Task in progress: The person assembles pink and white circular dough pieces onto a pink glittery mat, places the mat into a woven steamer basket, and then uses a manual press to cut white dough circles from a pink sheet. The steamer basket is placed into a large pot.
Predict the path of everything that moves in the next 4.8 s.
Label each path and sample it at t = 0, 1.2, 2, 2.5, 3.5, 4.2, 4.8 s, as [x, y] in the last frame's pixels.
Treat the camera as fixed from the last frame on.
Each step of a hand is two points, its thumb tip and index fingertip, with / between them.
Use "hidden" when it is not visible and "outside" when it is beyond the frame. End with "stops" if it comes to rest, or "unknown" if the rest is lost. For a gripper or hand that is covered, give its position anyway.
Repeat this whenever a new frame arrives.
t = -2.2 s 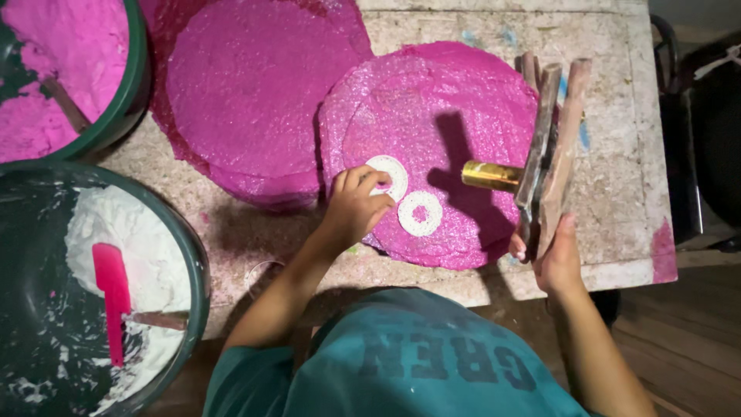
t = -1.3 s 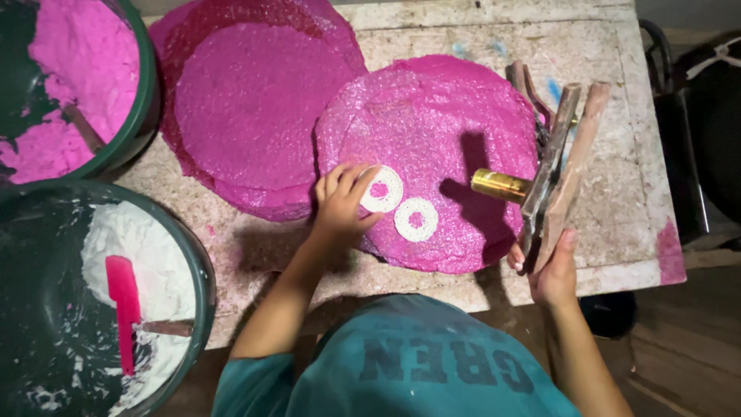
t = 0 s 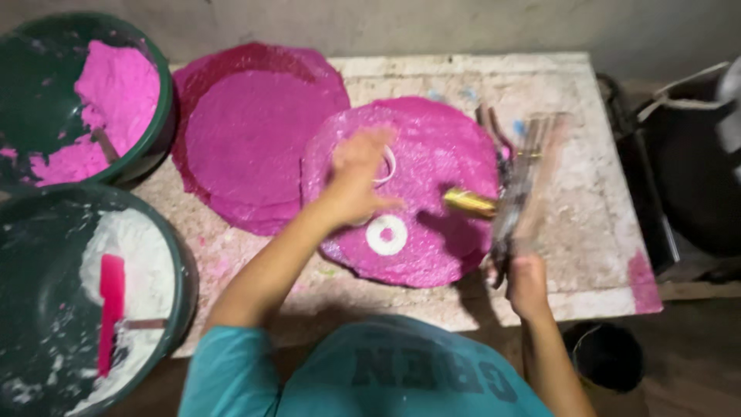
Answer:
wooden dough press with brass nozzle: [513, 203] outside outside outside outside outside outside
thin white plastic ring mold: [376, 163] hidden hidden [258, 204] stops
pink plastic spatula: [111, 307] [111, 307] [89, 289] [75, 364] [34, 333] [18, 375] outside
left hand: [401, 215]/[392, 138] outside outside [17, 377]/[4, 372] [19, 372]/outside [22, 370]/outside outside/[2, 374]
right hand: [520, 264]/[492, 256] [109, 305]/[88, 310] [128, 290]/[126, 275] [76, 312]/[85, 305] [62, 311]/[57, 307] [71, 336]/[69, 331] [81, 357]/[88, 350]

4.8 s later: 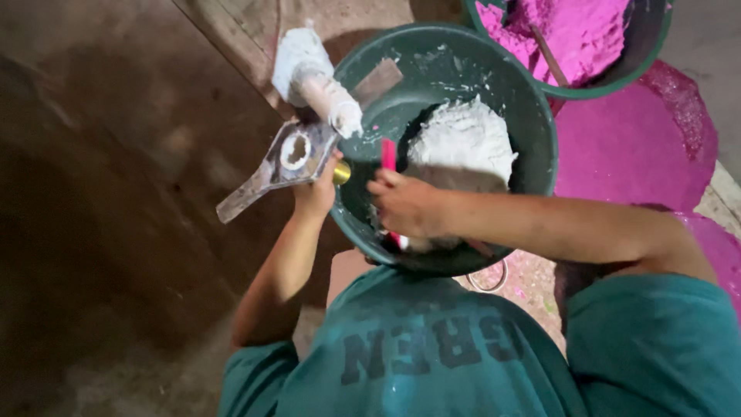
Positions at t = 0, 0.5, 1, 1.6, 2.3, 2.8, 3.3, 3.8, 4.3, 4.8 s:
wooden dough press with brass nozzle: [304, 144] [304, 137] [301, 139] [302, 141] [304, 145] [296, 141] [300, 141] [297, 137] [294, 132] [390, 189]
pink plastic spatula: [390, 185] [415, 172] [454, 189] [547, 174] stops
wooden-handled dough knife: [477, 246] [477, 246] [477, 246] [477, 246] [477, 246] [477, 246] [477, 246] [516, 164] [459, 240] [530, 208]
lump of white dough: [460, 162] [453, 178] [447, 183] [449, 185] [449, 185] [456, 173] [455, 183] [465, 214] stops
left hand: [333, 158]/[336, 155] [335, 156]/[335, 150] [331, 156]/[334, 152] [329, 156]/[332, 152] [331, 156]/[335, 153] [323, 156]/[327, 153] [324, 156]/[328, 151] [329, 151]/[330, 144] [325, 146]/[325, 141] [419, 208]/[417, 159]
right hand: [397, 206]/[398, 203] [396, 193]/[401, 194] [457, 219]/[447, 210] [481, 204]/[474, 186] [469, 172]/[455, 148] [395, 205]/[379, 169] [440, 179]/[444, 163] [449, 189]/[447, 182] [482, 254]/[464, 243] [539, 223]/[526, 213]

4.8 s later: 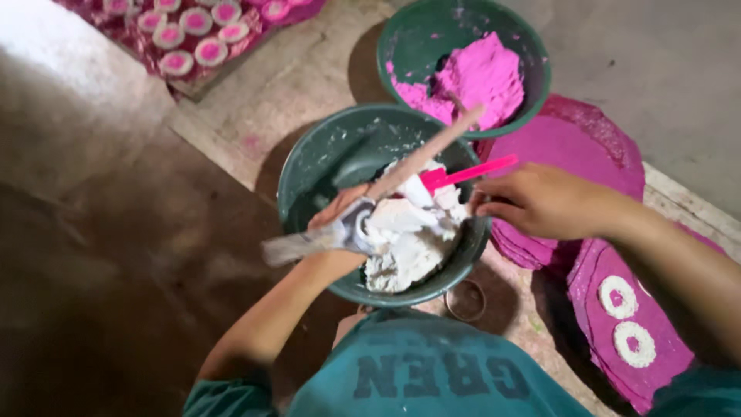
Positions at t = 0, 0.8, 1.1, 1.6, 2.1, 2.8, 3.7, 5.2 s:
wooden dough press with brass nozzle: [359, 222] [369, 219] [349, 200] [345, 209] [346, 194] [349, 166] [318, 178] outside
wooden-handled dough knife: [465, 208] [481, 236] [430, 196] [434, 194] [408, 205] [413, 188] [456, 144] [456, 210]
left hand: [388, 235]/[376, 193] [383, 229]/[384, 193] [361, 214]/[352, 184] [356, 208]/[343, 170] [355, 204]/[346, 174] [363, 182]/[345, 147] [321, 208]/[333, 191] outside
right hand: [478, 221]/[469, 216] [416, 240]/[414, 229] [485, 224]/[474, 206] [480, 224]/[468, 211] [425, 220]/[423, 208] [419, 205]/[414, 199] [463, 155]/[449, 133] outside

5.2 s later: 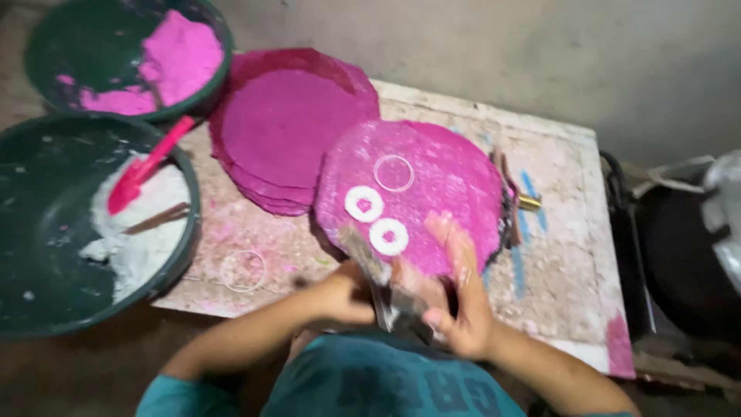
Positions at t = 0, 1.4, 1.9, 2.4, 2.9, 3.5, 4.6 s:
wooden dough press with brass nozzle: [396, 295] [491, 204] [458, 203] [407, 184] [390, 184] [380, 172] [507, 205]
thin white plastic ring mold: [394, 174] [394, 174] [372, 198] [365, 193] [365, 193] hidden [376, 164]
round pink glittery mat: [411, 197] [398, 187] [397, 159] stops
left hand: [378, 322]/[393, 298] [352, 234]/[360, 205] [361, 215]/[368, 193] [338, 123]/[355, 118] [324, 135]/[335, 136] [323, 118]/[331, 123] [374, 190]/[360, 142]
right hand: [431, 321]/[441, 246] [452, 268]/[457, 234] [460, 254]/[445, 236] [454, 199]/[437, 234] [424, 190]/[428, 231] [410, 184]/[410, 211] [526, 239]/[476, 235]

